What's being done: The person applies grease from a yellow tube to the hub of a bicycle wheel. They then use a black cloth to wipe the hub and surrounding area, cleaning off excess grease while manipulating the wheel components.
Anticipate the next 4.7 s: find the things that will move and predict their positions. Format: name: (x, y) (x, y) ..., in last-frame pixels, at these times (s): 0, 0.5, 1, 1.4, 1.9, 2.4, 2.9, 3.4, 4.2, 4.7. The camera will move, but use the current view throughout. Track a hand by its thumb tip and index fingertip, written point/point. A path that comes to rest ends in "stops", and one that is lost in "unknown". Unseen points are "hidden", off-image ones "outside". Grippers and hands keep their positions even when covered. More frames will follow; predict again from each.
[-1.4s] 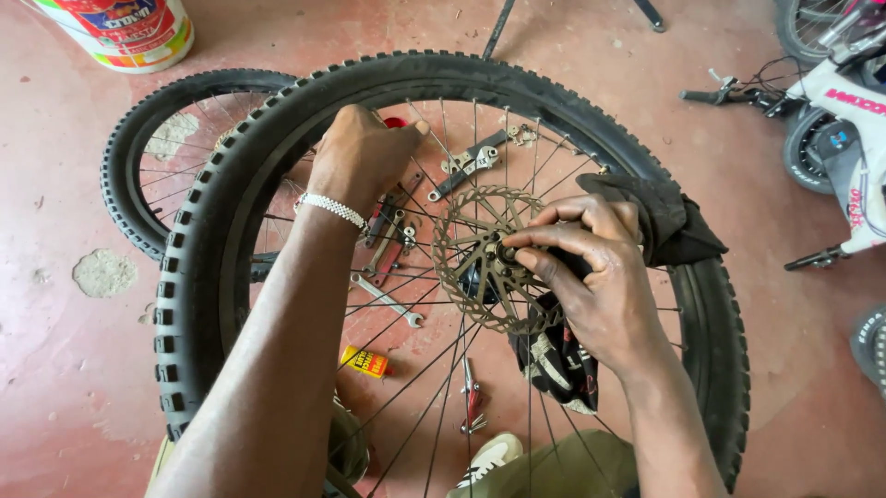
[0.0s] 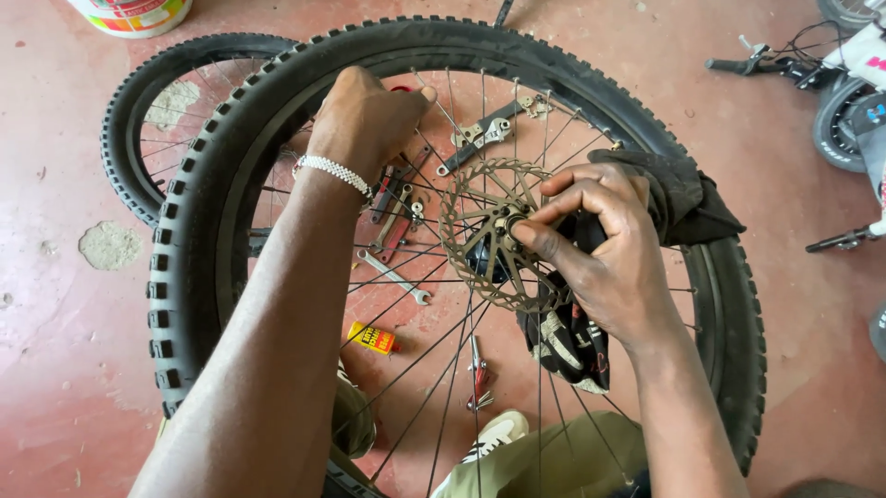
bicycle wheel with knobby tire and brake disc: (493, 242) (499, 237) (498, 233) (501, 234) (503, 228) (505, 226) (519, 223) (526, 212) (502, 227) (502, 229)
black printed cloth: (576, 311) (574, 306) (587, 281) (585, 279) (587, 271) (588, 277) (611, 265) (610, 261) (587, 249) (585, 246)
left hand: (423, 95)/(394, 124) (419, 90)/(400, 135) (416, 83)/(359, 96) (413, 90)/(395, 111) outside/(408, 57) outside/(490, 10) outside/(476, 22) outside/(481, 15) (384, 3)/(471, 38) (392, 6)/(476, 37)
right hand: (515, 240)/(540, 231) (509, 233)/(537, 226) (620, 174)/(611, 193) (611, 166)/(571, 184) (632, 150)/(592, 199) (633, 156)/(599, 209) (645, 164)/(625, 176) (561, 227)/(547, 210) (528, 236)/(531, 219) (535, 235)/(535, 221)

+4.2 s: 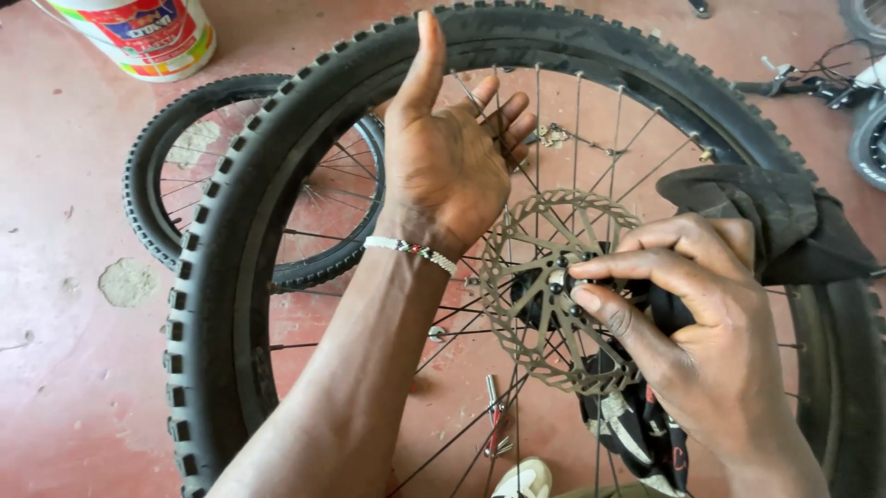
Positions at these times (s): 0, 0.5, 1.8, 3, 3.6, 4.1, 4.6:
black printed cloth: (662, 318) (658, 313) (621, 388) (646, 342) (644, 353) (650, 351) (654, 353)
left hand: (408, 37)/(503, 72) (418, 41)/(508, 72) (560, 78)/(524, 133) (502, 66)/(528, 89) (532, 77)/(549, 98) (512, 78)/(539, 75) (511, 77)/(540, 75)
right hand: (583, 300)/(586, 279) (591, 298)/(589, 281) (551, 298)/(576, 285) (583, 289)/(566, 282) (577, 304)/(579, 280) (587, 299)/(568, 277) (608, 293)/(586, 277)

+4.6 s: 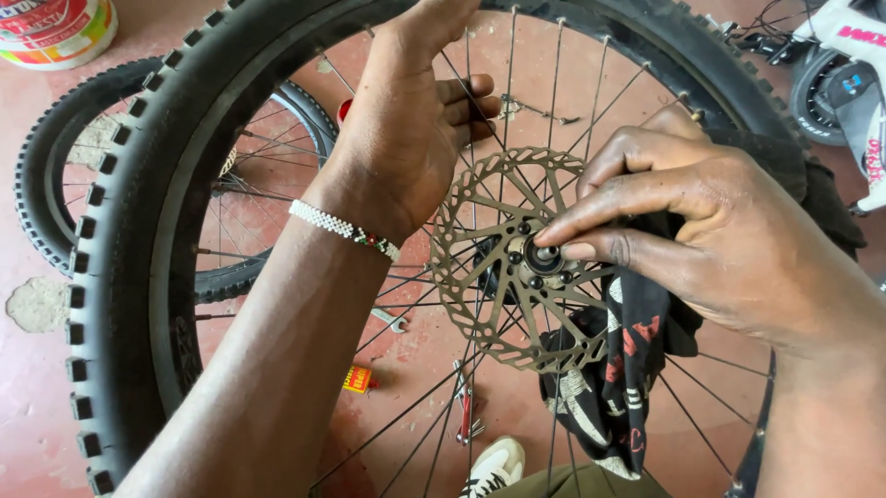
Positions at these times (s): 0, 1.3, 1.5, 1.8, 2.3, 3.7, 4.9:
black printed cloth: (634, 329) (632, 322) (630, 321) (633, 322) (631, 323) (633, 315) (671, 328)
right hand: (579, 264)/(553, 247) (553, 276)/(563, 250) (569, 269)/(556, 252) (543, 276)/(570, 257) (567, 277)/(552, 255) (602, 266)/(603, 245) (655, 256)/(641, 234)

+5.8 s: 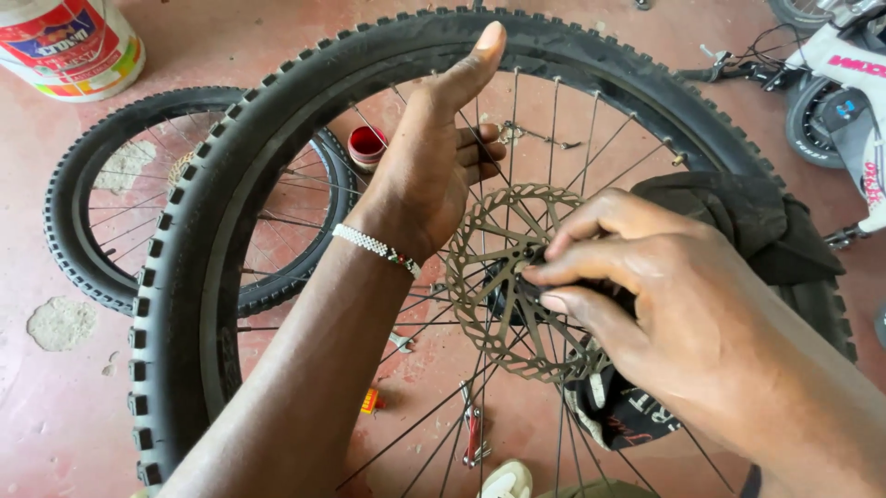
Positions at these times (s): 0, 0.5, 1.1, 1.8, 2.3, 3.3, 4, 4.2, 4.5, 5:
black printed cloth: (678, 221) (709, 231) (663, 357) (665, 326) (677, 313) (683, 317) (660, 372) stops
right hand: (570, 301)/(542, 292) (563, 298)/(545, 288) (596, 294)/(583, 287) (642, 254)/(613, 234) (677, 207)/(651, 178) (813, 231)/(754, 362) (550, 291)/(564, 272) (555, 292)/(564, 274) (560, 294)/(568, 279) (567, 296)/(556, 277)

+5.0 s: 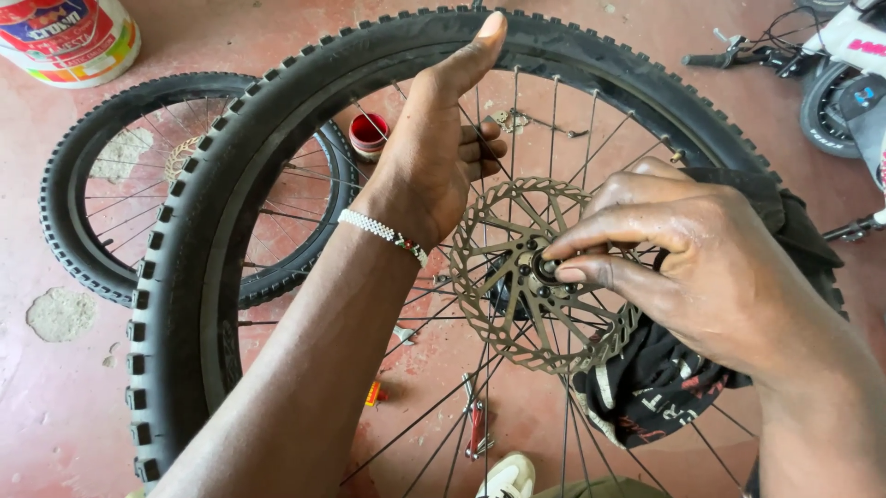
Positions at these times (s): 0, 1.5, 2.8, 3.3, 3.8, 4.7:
bicycle wheel with knobby tire and brake disc: (530, 275) (527, 272) (579, 213) (588, 149) (541, 243) (575, 256)
black printed cloth: (658, 360) (675, 329) outside (842, 210) (752, 293) outside
left hand: (479, 40)/(491, 57) (484, 43)/(494, 78) outside/(223, 81) outside/(253, 4) (270, 186)/(255, 132) (548, 95)/(489, 177)
right hand: (569, 286)/(558, 267) (682, 297)/(647, 232) outside outside/(871, 133) (780, 279)/(753, 277) outside

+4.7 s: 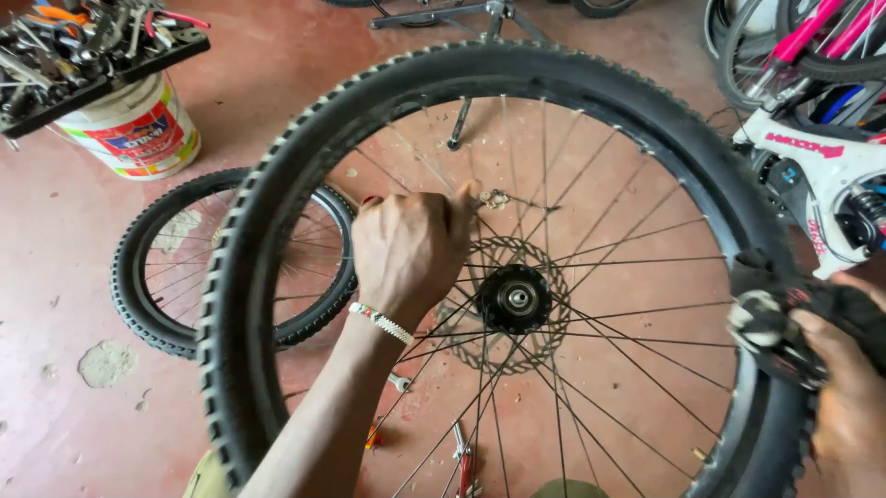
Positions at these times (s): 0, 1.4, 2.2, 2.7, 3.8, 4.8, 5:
bicycle wheel with knobby tire and brake disc: (509, 299) (501, 303) (483, 300) (475, 301) (471, 310) stops
black printed cloth: (782, 325) (623, 289) (630, 340) (574, 379) (565, 382) stops
left hand: (468, 186)/(435, 239) (428, 190)/(403, 253) (420, 197)/(397, 246) (418, 202)/(396, 242) (408, 217)/(391, 251) stops
right hand: (810, 326)/(839, 278) (669, 287)/(664, 254) (511, 297)/(489, 283) (495, 299)/(497, 292) (493, 326)/(487, 289) (491, 319)/(500, 306) (497, 318)/(493, 305)

